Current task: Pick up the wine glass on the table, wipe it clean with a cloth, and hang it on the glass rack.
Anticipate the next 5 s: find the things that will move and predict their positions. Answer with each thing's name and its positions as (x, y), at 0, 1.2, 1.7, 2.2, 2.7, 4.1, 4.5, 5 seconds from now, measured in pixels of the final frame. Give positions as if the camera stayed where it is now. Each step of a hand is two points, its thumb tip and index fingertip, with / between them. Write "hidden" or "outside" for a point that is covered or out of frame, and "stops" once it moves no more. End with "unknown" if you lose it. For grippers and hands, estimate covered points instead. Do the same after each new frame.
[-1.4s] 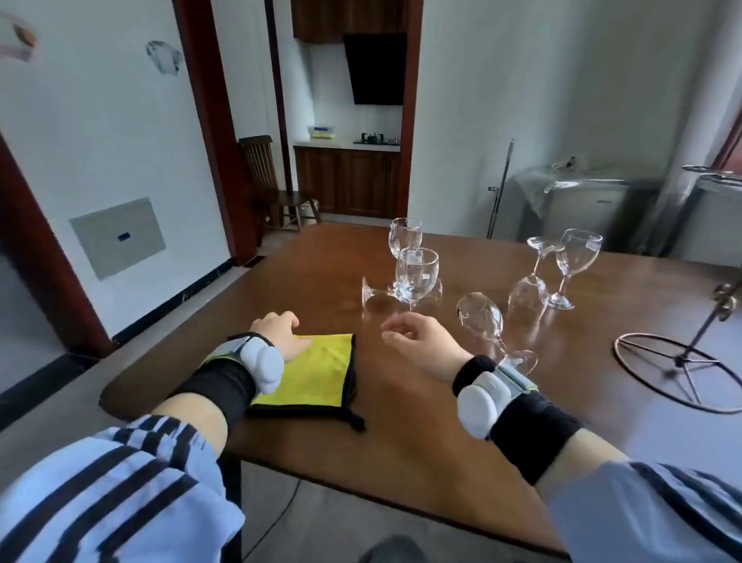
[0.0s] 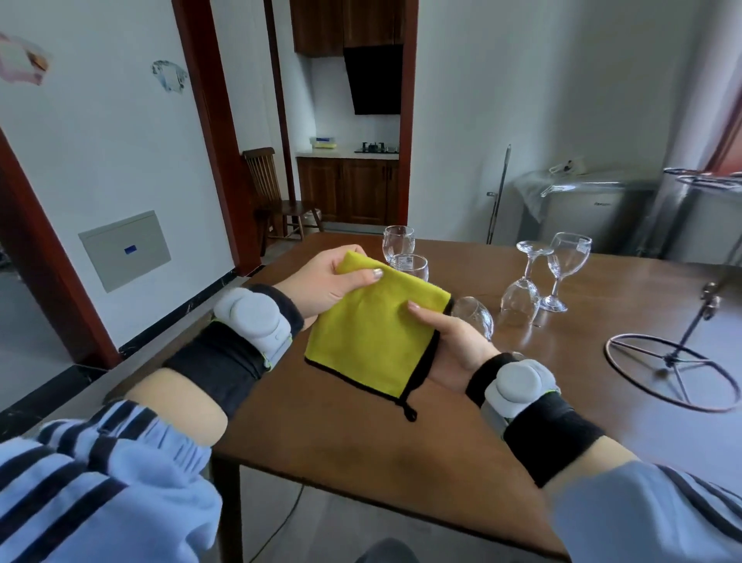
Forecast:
yellow cloth with black trim: (376, 330) (589, 321) (569, 303) (527, 262) (523, 253) (519, 305) (529, 305) (537, 281)
clear wine glass: (477, 322) (482, 331) (503, 295) (535, 271) (525, 265) (520, 311) (511, 306) (525, 302)
left hand: (378, 274)/(363, 277) (502, 341)/(487, 353) (501, 318)/(507, 332) (521, 295)/(525, 315) (519, 281)/(511, 299) (512, 327)/(509, 348) (478, 348)/(469, 344) (510, 308)/(504, 338)
right hand: (400, 308)/(377, 307) (612, 298)/(586, 301) (598, 278)/(568, 279) (625, 262)/(550, 240) (575, 224)/(527, 227) (552, 286)/(521, 285) (554, 289)/(547, 289) (563, 255)/(544, 256)

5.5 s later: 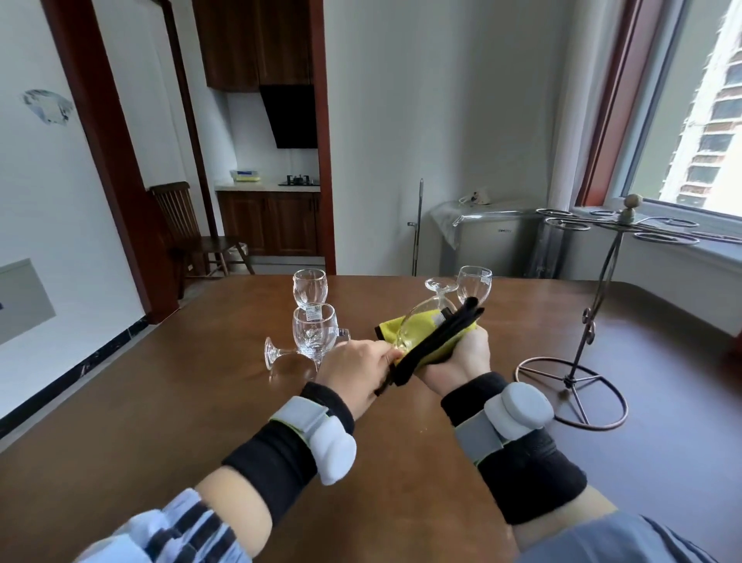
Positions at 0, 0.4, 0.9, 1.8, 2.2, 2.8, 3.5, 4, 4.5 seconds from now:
yellow cloth with black trim: (429, 337) (441, 324) (424, 323) (431, 310) (426, 319) (416, 368) (377, 357) (399, 345) (410, 352)
clear wine glass: (415, 334) (431, 341) (429, 315) (426, 318) (437, 304) (412, 317) (371, 313) (352, 290) (364, 292)
left hand: (398, 342)/(393, 360) (421, 347)/(416, 385) (411, 332)/(398, 374) (418, 333)/(410, 371) (415, 340)/(395, 374) (431, 328)/(427, 313) (404, 309)/(393, 304) (380, 271)/(385, 281) (387, 271)/(386, 291)
right hand: (455, 319)/(421, 310) (470, 295)/(438, 297) (460, 298)/(426, 304) (444, 278)/(436, 286) (407, 300)/(392, 322) (397, 346)/(390, 361) (368, 342)/(364, 359) (446, 297)/(386, 309) (426, 310)/(427, 344)

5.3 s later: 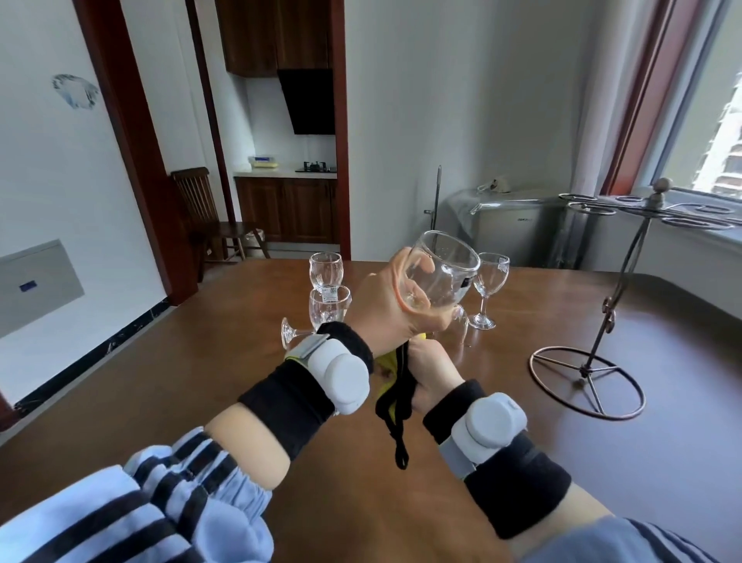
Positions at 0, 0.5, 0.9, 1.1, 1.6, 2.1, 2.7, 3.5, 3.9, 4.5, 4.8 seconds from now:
yellow cloth with black trim: (398, 377) (421, 337) (402, 356) (405, 358) (437, 317) (439, 301) (475, 288) (404, 347) (413, 335) (432, 326) (424, 320)
clear wine glass: (429, 290) (405, 302) (404, 306) (408, 311) (398, 300) (389, 299) (410, 316) (378, 327) (384, 319) (405, 286) (406, 282)
left hand: (459, 311)/(433, 271) (436, 296)/(426, 278) (434, 300)/(418, 302) (436, 307)/(421, 306) (433, 293)/(414, 266) (428, 278)/(401, 276) (452, 323)/(423, 296) (383, 370)/(404, 322) (388, 350)/(400, 297) (413, 258)/(408, 269) (423, 260)/(420, 268)
right hand: (398, 344)/(390, 342) (441, 280)/(405, 300) (437, 278)/(400, 292) (433, 288)/(405, 308) (459, 289)/(412, 279) (468, 276)/(417, 274) (490, 265)/(456, 259) (389, 408)/(378, 358) (407, 319)/(399, 350) (460, 286)/(420, 295) (402, 313)/(387, 330)

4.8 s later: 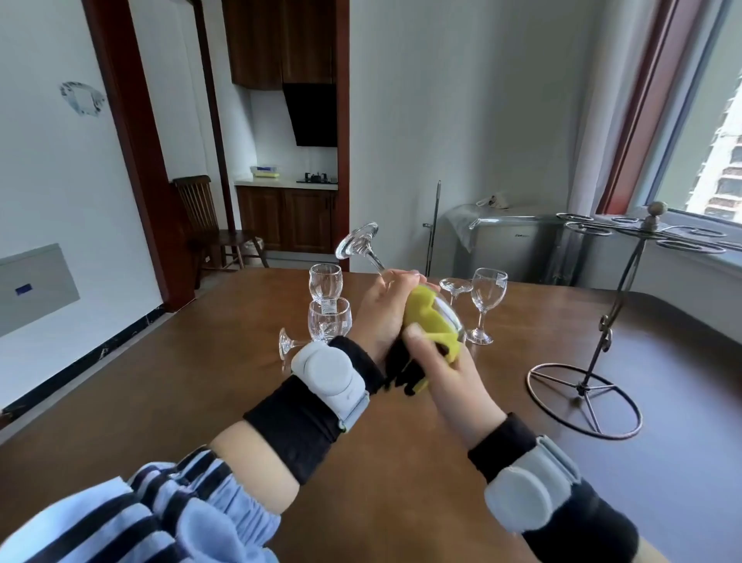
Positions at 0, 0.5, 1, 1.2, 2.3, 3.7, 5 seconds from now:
yellow cloth with black trim: (425, 334) (417, 336) (412, 328) (413, 322) (401, 334) (412, 316) (416, 352)
clear wine glass: (408, 296) (392, 292) (387, 288) (390, 289) (369, 287) (382, 288) (395, 305)
left hand: (425, 275)/(421, 282) (413, 278)/(413, 277) (406, 270)/(416, 285) (396, 258)/(408, 286) (396, 273)/(406, 284) (404, 266)/(402, 280) (421, 299)/(433, 288)
right hand: (403, 327)/(388, 343) (431, 290)/(388, 300) (427, 285)/(386, 300) (392, 314)/(374, 344) (411, 284)/(375, 291) (390, 327)/(391, 324) (417, 307)/(401, 318)

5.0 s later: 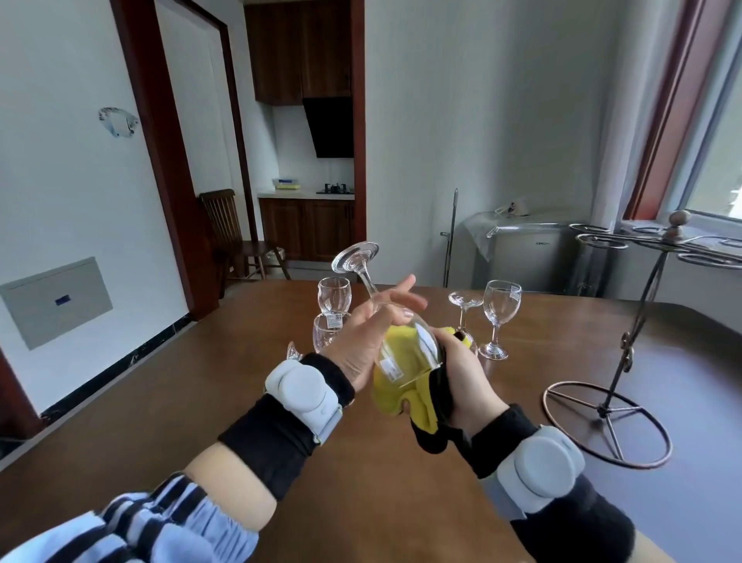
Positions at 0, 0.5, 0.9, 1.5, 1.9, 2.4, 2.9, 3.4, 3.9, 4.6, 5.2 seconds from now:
yellow cloth with black trim: (415, 374) (431, 338) (435, 343) (453, 332) (459, 324) (464, 307) (479, 311) (486, 287) (537, 307) (711, 350) outside
clear wine glass: (392, 325) (402, 336) (414, 354) (443, 363) (411, 332) (423, 344) (439, 350) (455, 345) (512, 339) (629, 324) (658, 310)
left hand: (416, 320)/(431, 309) (431, 331)/(419, 301) (438, 366)/(403, 268) (459, 394)/(457, 353) (432, 363)/(377, 280) (432, 364)/(399, 280) (455, 381)/(423, 281) (481, 367)/(465, 328) (534, 362)/(498, 313) (667, 388)/(609, 338) (706, 360)/(638, 318)
right hand: (416, 327)/(400, 338) (454, 297)/(401, 304) (428, 317)/(410, 314) (467, 291)/(436, 301) (486, 286)/(442, 291) (453, 308)/(463, 287) (465, 291)/(464, 286) (475, 273)/(476, 262) (518, 297)/(517, 298) (716, 315)/(709, 321) outside

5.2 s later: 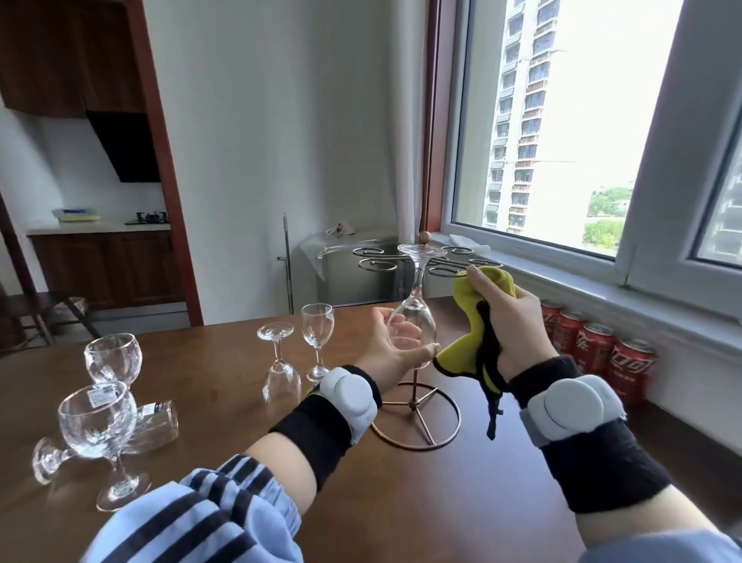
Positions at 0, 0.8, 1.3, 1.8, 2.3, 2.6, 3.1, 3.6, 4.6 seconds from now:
yellow cloth with black trim: (475, 331) (498, 333) (489, 336) (474, 334) (475, 346) (470, 371) (470, 379) (489, 361) (509, 408)
clear wine glass: (414, 313) (453, 314) (432, 321) (436, 323) stops
left hand: (441, 350)/(404, 322) (481, 356)/(440, 321) (459, 364)/(421, 332) (414, 322)/(384, 299) (378, 269)/(367, 264) (411, 321)/(416, 313) (421, 325)/(424, 319) (435, 341)/(428, 326) (427, 334)/(415, 318)
right hand: (468, 268)/(468, 279) (477, 278)/(482, 285) (490, 287)/(486, 277) (442, 272)/(460, 249) (442, 291)/(466, 272) (426, 321)/(451, 318) (429, 361)/(445, 328) (489, 318)/(490, 325) (510, 376)/(495, 373)

